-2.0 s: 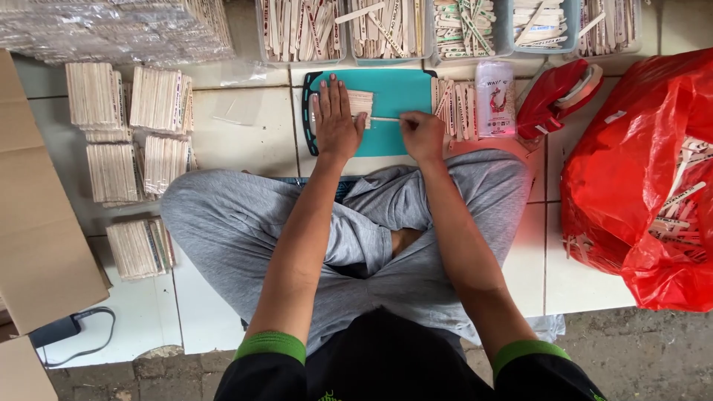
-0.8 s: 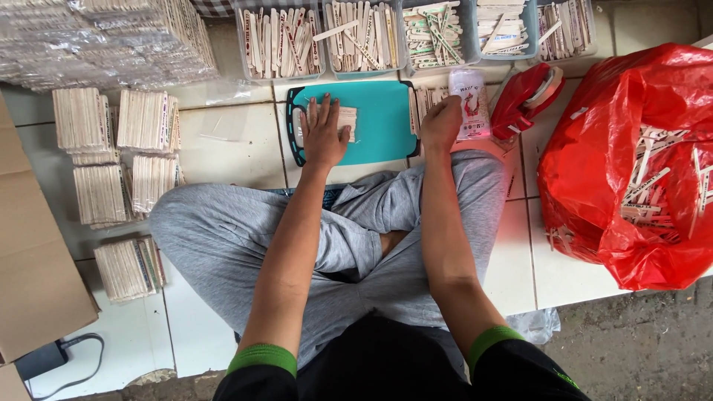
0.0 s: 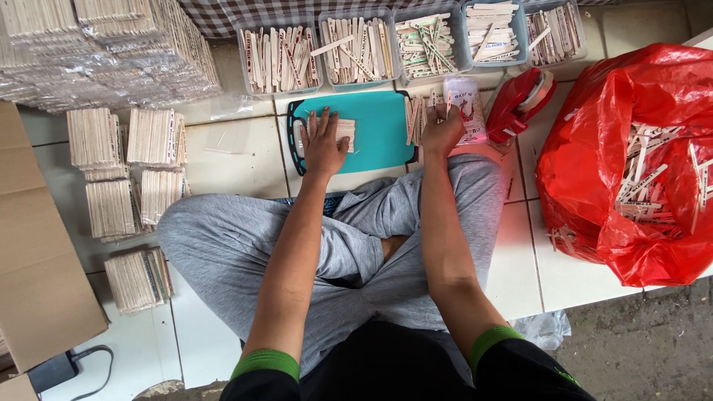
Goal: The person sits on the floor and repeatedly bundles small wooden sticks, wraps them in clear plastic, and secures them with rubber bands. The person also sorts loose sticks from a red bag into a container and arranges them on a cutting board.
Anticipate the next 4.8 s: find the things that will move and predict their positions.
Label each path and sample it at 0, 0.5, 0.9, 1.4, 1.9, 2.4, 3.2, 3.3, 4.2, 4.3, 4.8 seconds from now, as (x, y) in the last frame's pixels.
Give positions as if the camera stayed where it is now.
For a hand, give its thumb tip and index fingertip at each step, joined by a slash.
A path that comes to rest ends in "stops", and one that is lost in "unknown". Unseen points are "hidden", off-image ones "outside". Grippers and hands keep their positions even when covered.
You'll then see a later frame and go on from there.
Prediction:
flat printed wooden stick: (433, 102) (417, 110) (362, 123) (356, 126) (356, 129) (360, 144) (356, 143) stops
left hand: (346, 135)/(336, 112) (358, 130)/(350, 107) (355, 123)/(351, 115) (353, 120)/(348, 104) (353, 122)/(348, 114) (342, 134)/(331, 113) (345, 140)/(333, 114) stops
right hand: (432, 110)/(437, 109) (414, 112)/(414, 109) (367, 121)/(356, 126) (363, 128)/(354, 122) (356, 128)/(354, 125) (363, 142)/(362, 139) (359, 142)/(358, 142) (358, 142)/(358, 142) (356, 141)/(354, 141) stops

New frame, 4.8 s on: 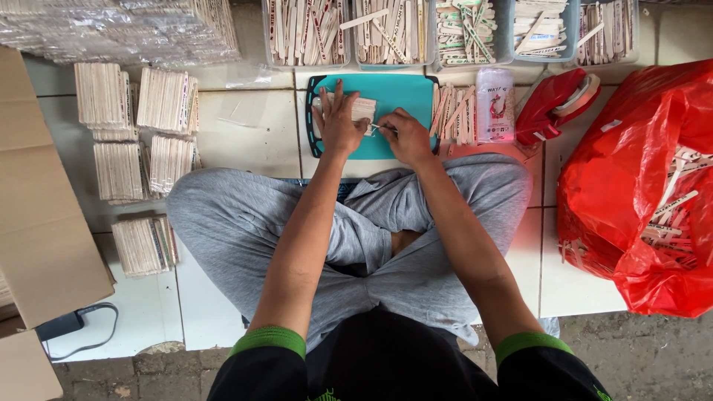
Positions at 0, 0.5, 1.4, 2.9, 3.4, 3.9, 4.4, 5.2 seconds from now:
right hand: (381, 126)/(378, 125) (381, 125)/(377, 124) (378, 124)/(377, 122) (382, 129)/(377, 126) (381, 127)/(378, 124) (380, 124)/(374, 127) (412, 127)/(407, 123) (379, 123)/(372, 123)

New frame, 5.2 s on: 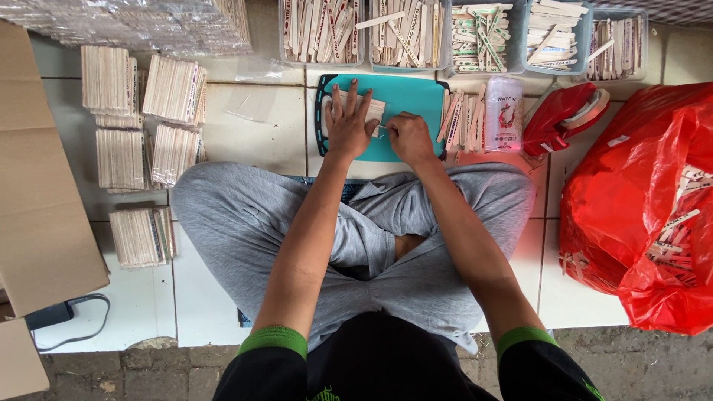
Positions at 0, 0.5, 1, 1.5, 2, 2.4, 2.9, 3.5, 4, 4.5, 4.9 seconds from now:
clear plastic packet of wooden sticks: (359, 115) (355, 113) (356, 113) (354, 110) (371, 113) (376, 112) (379, 103) (382, 103) (379, 103) (383, 109) (371, 114)
left hand: (377, 118)/(371, 90) (376, 115)/(367, 89) (375, 115)/(369, 89) (366, 133)/(363, 90) (378, 135)/(376, 85) (378, 132)/(376, 84) (396, 124)/(370, 74) (381, 110)/(382, 92) (377, 106)/(379, 100) (384, 116)/(386, 106) (380, 116)/(381, 118)
right hand: (393, 128)/(386, 127) (400, 123)/(397, 114) (394, 123)/(391, 113) (393, 112)/(387, 107) (386, 92)/(382, 102) (389, 88)/(386, 103) (405, 76)/(388, 86) (385, 104)/(391, 91) (379, 106)/(385, 96) (369, 21)/(368, 15) (341, 49)/(351, 36)

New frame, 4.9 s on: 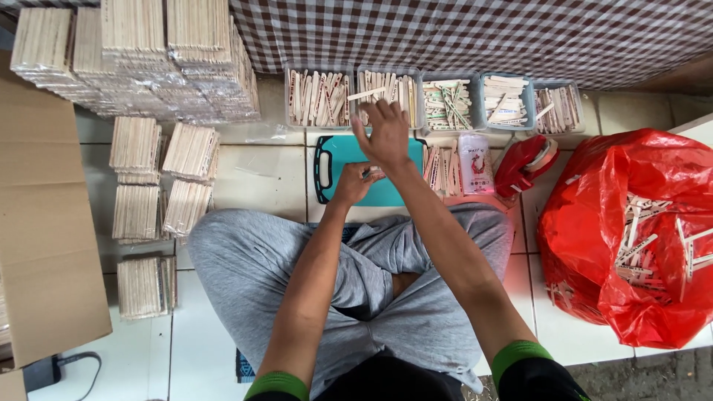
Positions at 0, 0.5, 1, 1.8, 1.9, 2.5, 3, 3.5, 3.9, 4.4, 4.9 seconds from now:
left hand: (382, 172)/(383, 175) (374, 163)/(378, 153) (374, 153)/(382, 153) (364, 145)/(376, 148) (366, 144)/(377, 148) (361, 143)/(371, 149) (378, 151)/(370, 142) (380, 153)/(383, 154) (379, 148)/(387, 149) (375, 148)/(368, 146) (377, 150)/(372, 141)
right hand: (353, 119)/(360, 109) (398, 104)/(394, 102) (395, 157)/(394, 171) (388, 160)/(386, 166) (387, 155)/(387, 172) (389, 157)/(384, 170) (397, 155)/(404, 153) (396, 152)/(400, 163) (397, 152)/(397, 162) (405, 152)/(414, 149) (406, 154)/(413, 144)

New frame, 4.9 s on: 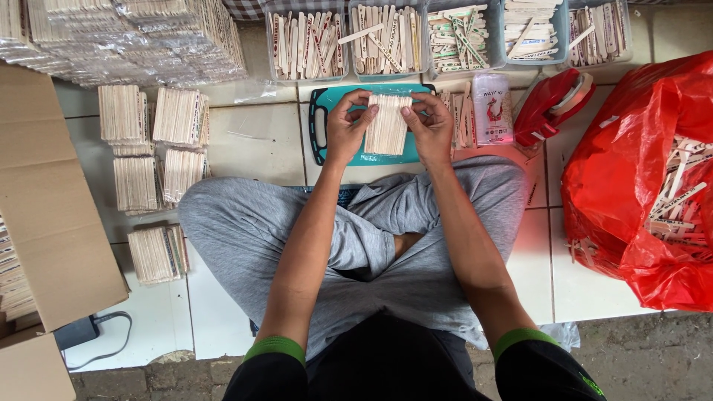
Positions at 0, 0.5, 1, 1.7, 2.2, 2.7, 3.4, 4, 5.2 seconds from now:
left hand: (374, 104)/(368, 94) (379, 111)/(374, 96) (391, 121)/(392, 108) (389, 121)/(399, 117) (380, 110)/(389, 105) (371, 106)/(370, 97) (369, 105)/(369, 96) (370, 110)/(374, 104) (368, 111)/(373, 105)
right hand: (407, 106)/(416, 93) (401, 109)/(418, 96) (396, 113)/(401, 118) (405, 111)/(401, 119) (401, 128)/(406, 119) (404, 120)/(425, 103) (401, 115)/(407, 103) (400, 115)/(406, 107) (401, 115)/(404, 110)

